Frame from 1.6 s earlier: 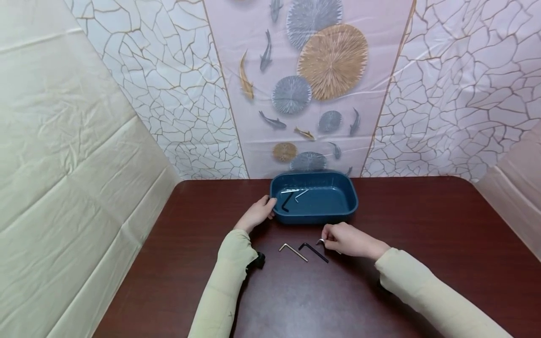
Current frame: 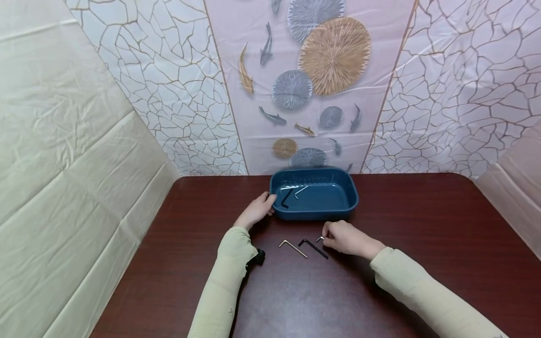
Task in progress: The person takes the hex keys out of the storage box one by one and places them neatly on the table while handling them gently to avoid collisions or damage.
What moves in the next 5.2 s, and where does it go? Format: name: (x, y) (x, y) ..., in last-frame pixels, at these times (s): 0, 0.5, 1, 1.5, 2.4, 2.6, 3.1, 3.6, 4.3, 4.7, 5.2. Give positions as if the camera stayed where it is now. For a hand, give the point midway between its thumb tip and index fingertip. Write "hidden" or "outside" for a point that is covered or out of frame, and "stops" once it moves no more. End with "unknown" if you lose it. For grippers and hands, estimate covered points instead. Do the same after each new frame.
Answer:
right hand: (329, 239) (329, 238) (329, 239) (331, 236) (326, 229) (323, 224) (319, 193) (311, 190) (306, 195) (307, 196) (311, 199)

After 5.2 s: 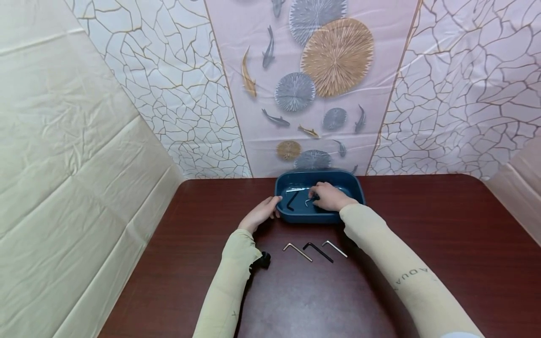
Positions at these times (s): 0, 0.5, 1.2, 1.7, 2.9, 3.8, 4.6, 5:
silver hex key: (309, 200) (319, 207) (320, 207) (320, 204) (327, 200) (355, 220) (352, 242) (351, 242)
right hand: (316, 201) (326, 207) (331, 208) (329, 206) (332, 200) (356, 216) (355, 240) (353, 241)

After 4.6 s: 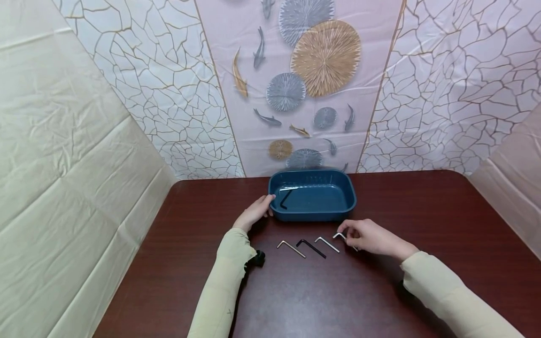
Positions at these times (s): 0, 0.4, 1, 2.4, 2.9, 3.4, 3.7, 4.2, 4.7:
right hand: (346, 236) (344, 237) (342, 235) (347, 232) (352, 226) (331, 210) (315, 202) (298, 190) (289, 190)

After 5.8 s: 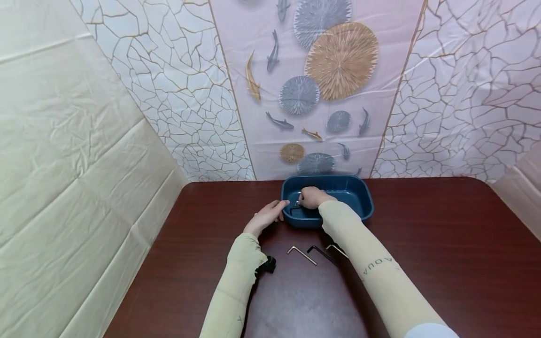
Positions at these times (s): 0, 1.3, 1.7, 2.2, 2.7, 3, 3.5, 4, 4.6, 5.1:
silver hex key: (298, 202) (337, 193) (363, 203) (373, 218) (370, 240) (370, 242) (375, 248) (369, 244) (375, 249) (375, 249)
right hand: (307, 203) (340, 193) (367, 204) (378, 220) (372, 240) (372, 241) (371, 241) (370, 242) (368, 231) (338, 207)

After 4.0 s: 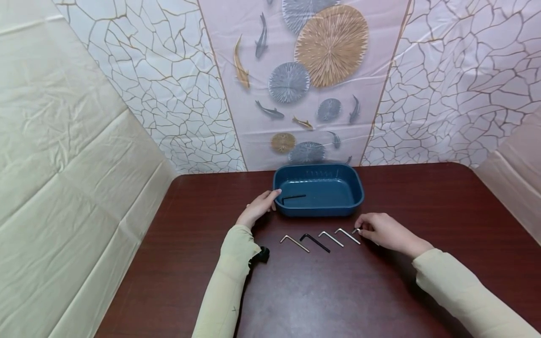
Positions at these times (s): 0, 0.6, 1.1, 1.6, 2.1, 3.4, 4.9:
black hex key: (293, 196) (293, 196) (293, 196) (293, 196) (294, 198) (295, 204) (315, 191)
right hand: (361, 229) (358, 219) (330, 196) (304, 194) (299, 198) (301, 203) (324, 193)

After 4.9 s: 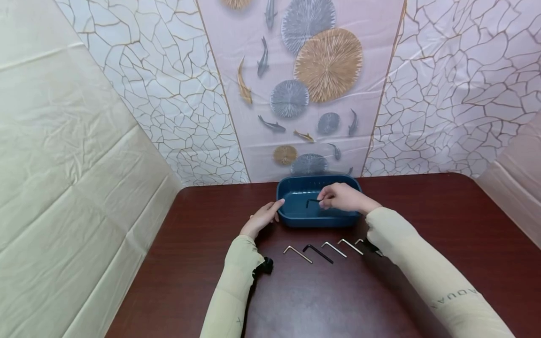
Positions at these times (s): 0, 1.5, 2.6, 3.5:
black hex key: (315, 200) (386, 230) (387, 240) (386, 242)
right hand: (325, 202) (393, 233) (396, 242) (395, 244)

